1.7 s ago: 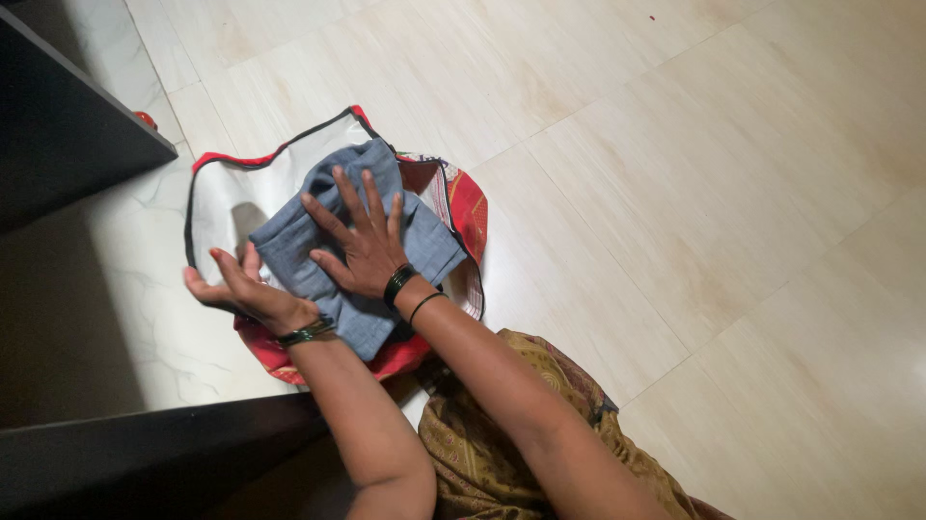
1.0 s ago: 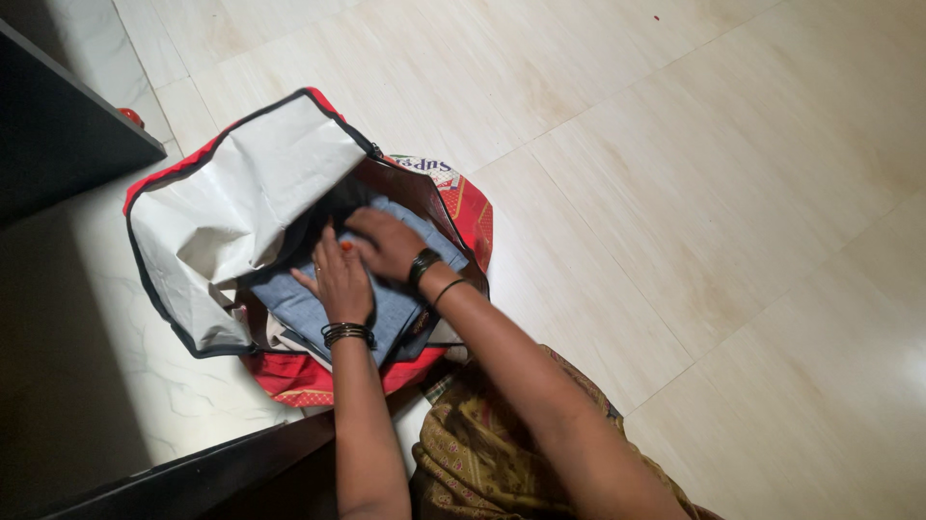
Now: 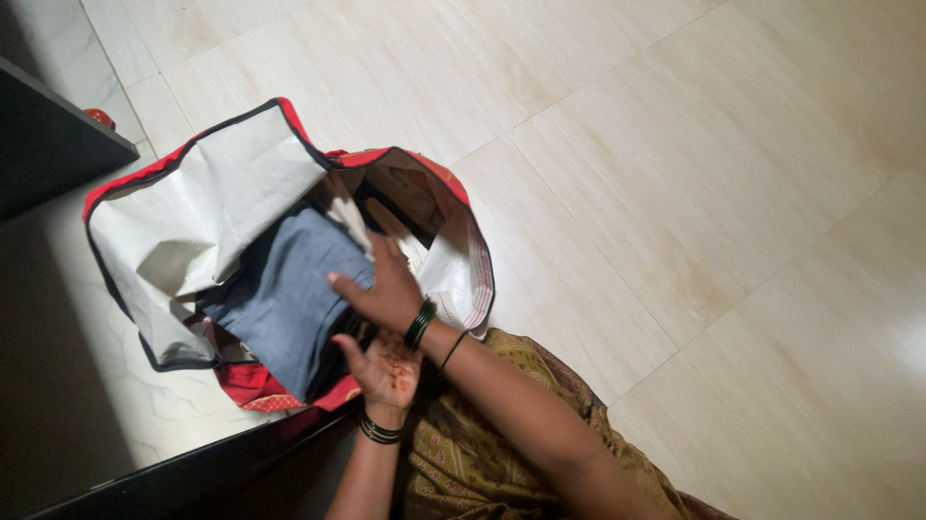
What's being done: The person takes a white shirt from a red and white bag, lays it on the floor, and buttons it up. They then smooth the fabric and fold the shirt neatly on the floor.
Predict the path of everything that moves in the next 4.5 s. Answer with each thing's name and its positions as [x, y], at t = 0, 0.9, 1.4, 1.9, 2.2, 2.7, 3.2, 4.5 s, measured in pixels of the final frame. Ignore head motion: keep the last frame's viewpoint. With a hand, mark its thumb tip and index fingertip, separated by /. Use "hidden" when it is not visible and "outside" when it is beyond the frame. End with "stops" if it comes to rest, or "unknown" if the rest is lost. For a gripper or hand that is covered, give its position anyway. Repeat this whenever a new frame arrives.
stack of folded clothes with blue trousers: [297, 296] [290, 291] [280, 290] [289, 288] [281, 282] [281, 280] [274, 281] [281, 269]
folded red shirt: hidden [383, 248] [383, 248] [388, 249] [390, 256] [401, 264] stops
left hand: [343, 336]/[396, 304] [314, 327]/[348, 304] [282, 327]/[319, 298] [295, 325]/[315, 293] [301, 310]/[309, 282] [299, 312]/[308, 285] [300, 314]/[308, 288] [305, 301]/[315, 275]
right hand: [338, 276]/[363, 235] [367, 297]/[366, 290] [411, 281]/[414, 261] [372, 275]/[377, 260] [373, 292]/[381, 284] [381, 273]/[408, 244] [388, 278]/[391, 244] [373, 271]/[385, 251]

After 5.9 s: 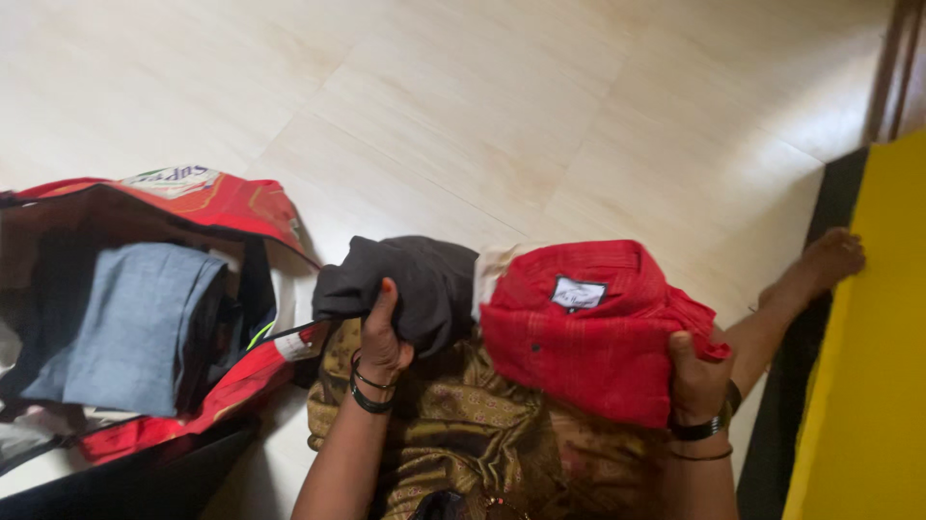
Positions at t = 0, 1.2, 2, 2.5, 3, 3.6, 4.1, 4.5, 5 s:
dark grey garment: [402, 289] outside stops
white button-up shirt: [495, 269] outside [724, 380] [661, 310] [590, 248] [578, 288] [527, 253] [523, 254] [516, 258]
left hand: [410, 286]/[432, 275] outside [733, 333]/[734, 323] [598, 209]/[605, 194] [389, 169]/[397, 167] [531, 359]/[544, 311] [428, 248]/[408, 238] [455, 244]/[436, 232] [590, 353]/[583, 304]
right hand: [656, 331]/[650, 322] outside [776, 468]/[798, 460] [856, 332]/[844, 335] [814, 338]/[817, 334] [752, 377]/[753, 372] [591, 328]/[584, 311] [636, 329]/[623, 320] [603, 307]/[599, 302]

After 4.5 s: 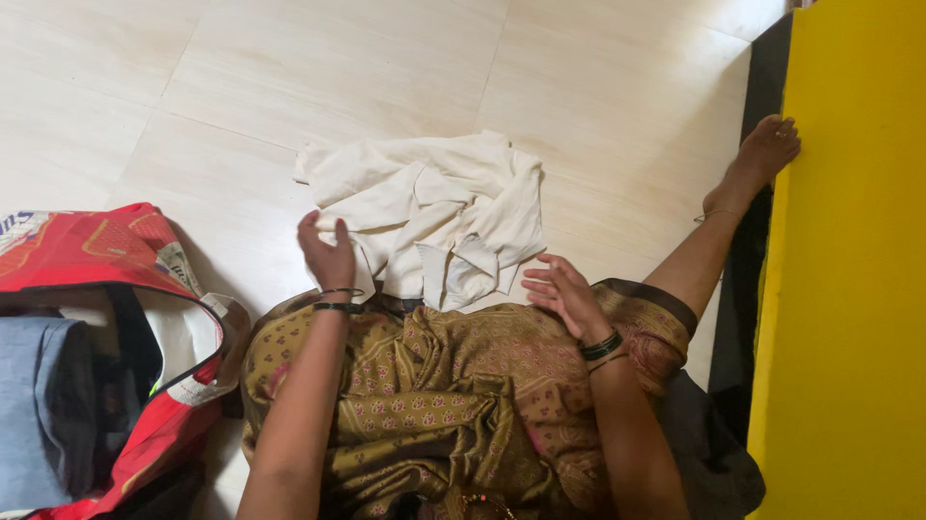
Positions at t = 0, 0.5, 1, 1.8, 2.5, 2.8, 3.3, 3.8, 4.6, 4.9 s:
white button-up shirt: [422, 217] [418, 222] [414, 216] [643, 190] [523, 154] [518, 166] [475, 172] [435, 171] [439, 196] [454, 204]
left hand: [346, 224]/[323, 216] [509, 300]/[491, 254] [458, 289]/[436, 240] [632, 3]/outside [303, 168]/[272, 184] [440, 238]/[395, 209] [332, 242]/[327, 229] [463, 219]/[430, 185] [536, 326]/[533, 297] [494, 326]/[499, 328]
right hand: [545, 266]/[537, 258] [509, 251]/[504, 247] [530, 252]/[522, 237] [788, 219]/[778, 230] [430, 262]/[426, 237] [612, 241]/[603, 202] [528, 303]/[514, 292] [462, 283]/[460, 248] [545, 255]/[569, 251] [591, 288]/[603, 257]

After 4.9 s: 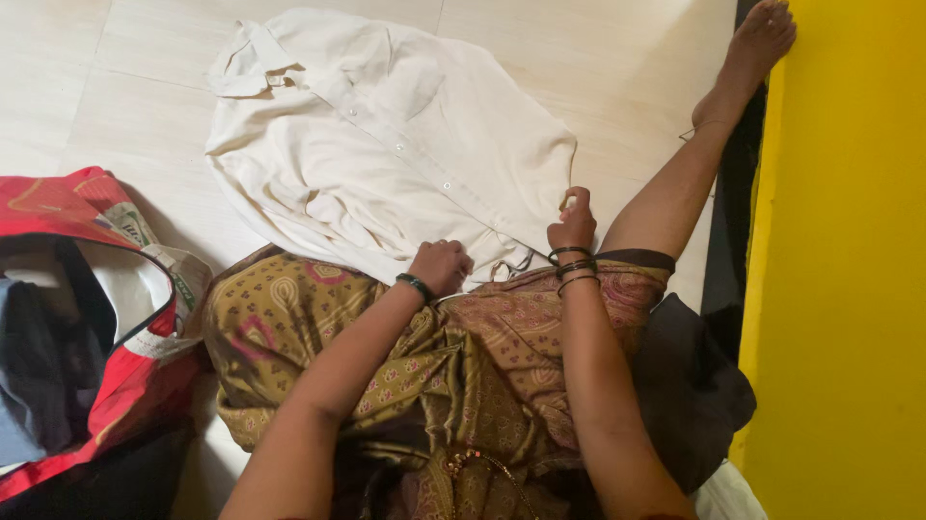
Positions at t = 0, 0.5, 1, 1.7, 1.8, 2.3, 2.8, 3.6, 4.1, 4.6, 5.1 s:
white button-up shirt: [394, 147] [388, 150] [387, 155] [385, 152] [386, 151] [376, 154] [380, 151] [378, 158] [376, 174] stops
left hand: [461, 273]/[467, 275] [491, 230]/[493, 241] [489, 237]/[487, 248] [487, 238]/[483, 246] [483, 235]/[479, 243] [451, 217]/[449, 226] [450, 220]/[449, 224] [441, 218]/[438, 225] [427, 220]/[424, 241] [433, 225]/[430, 229] [436, 231]/[429, 238]
right hand: [559, 225]/[569, 192] [497, 242]/[496, 226] [495, 238]/[491, 230] [489, 244]/[485, 237] [489, 247]/[485, 241] [489, 245]/[483, 241] [455, 219]/[453, 215] [451, 238]/[449, 228] [478, 275]/[471, 273] [469, 273]/[466, 270] [435, 229]/[435, 224]

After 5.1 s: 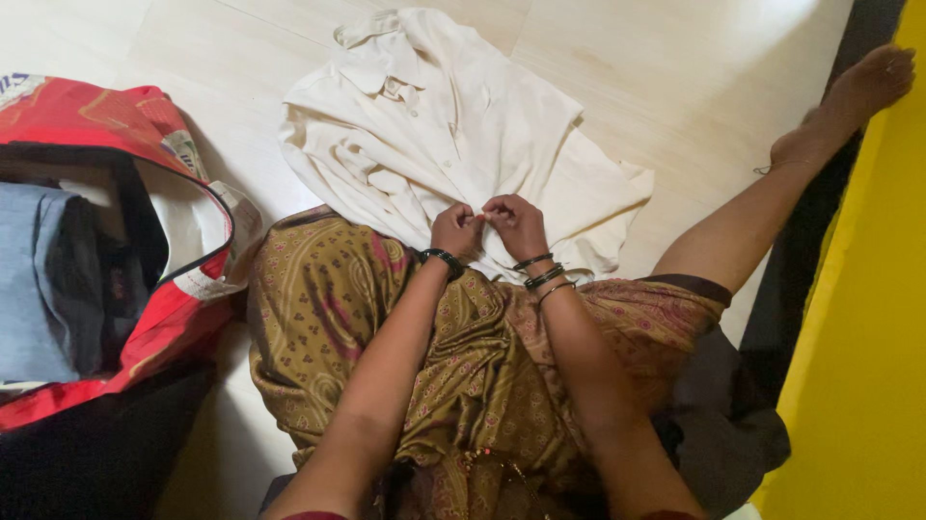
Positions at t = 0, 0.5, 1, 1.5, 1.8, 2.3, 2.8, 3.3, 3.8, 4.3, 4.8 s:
white button-up shirt: [460, 152] [465, 150] [465, 161] [470, 159] [475, 165] [480, 161] [474, 164] [451, 165] [445, 171] stops
left hand: [482, 216]/[473, 221] [481, 212]/[480, 217] [459, 196]/[458, 200] [459, 208]/[446, 199] [460, 212]/[446, 202] [460, 210]/[446, 210] [449, 193]/[442, 191] [437, 174]/[431, 185] [438, 181]/[435, 184] [441, 182]/[440, 188] [430, 180]/[430, 190]
right hand: [487, 215]/[488, 209] [489, 217]/[488, 208] [495, 255]/[491, 252] [469, 205]/[465, 195] [469, 210]/[473, 206] [477, 209]/[473, 204] [472, 222]/[470, 213] [454, 214]/[455, 212] [435, 179]/[435, 175] [437, 181]/[438, 176] [422, 187]/[420, 178]

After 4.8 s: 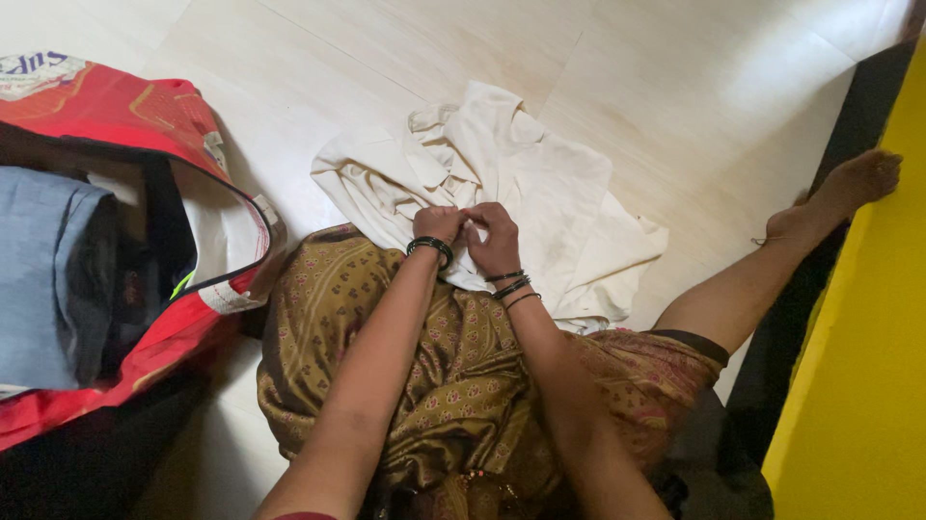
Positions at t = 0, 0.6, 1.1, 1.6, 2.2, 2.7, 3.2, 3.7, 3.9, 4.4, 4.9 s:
white button-up shirt: [489, 202] [487, 205] [506, 216] [508, 212] [509, 211] [502, 211] [507, 202] [529, 171] [537, 172] [523, 170] [534, 204]
left hand: [469, 210]/[467, 220] [458, 192]/[459, 205] [497, 223]/[488, 220] [506, 233]/[504, 228] [504, 235]/[501, 229] [459, 189]/[454, 197] [455, 149]/[433, 128] [420, 121]/[363, 91] [451, 131]/[415, 88] [356, 124]/[333, 145] [364, 221]/[338, 204]
right hand: [471, 221]/[472, 212] [489, 235]/[489, 230] [517, 233]/[516, 221] [517, 229]/[518, 222] [512, 233]/[517, 227] [563, 241]/[586, 225] [595, 230]/[600, 225] [627, 225]/[655, 198] [641, 238]/[664, 209] [651, 248]/[696, 240] [646, 321]/[646, 291]

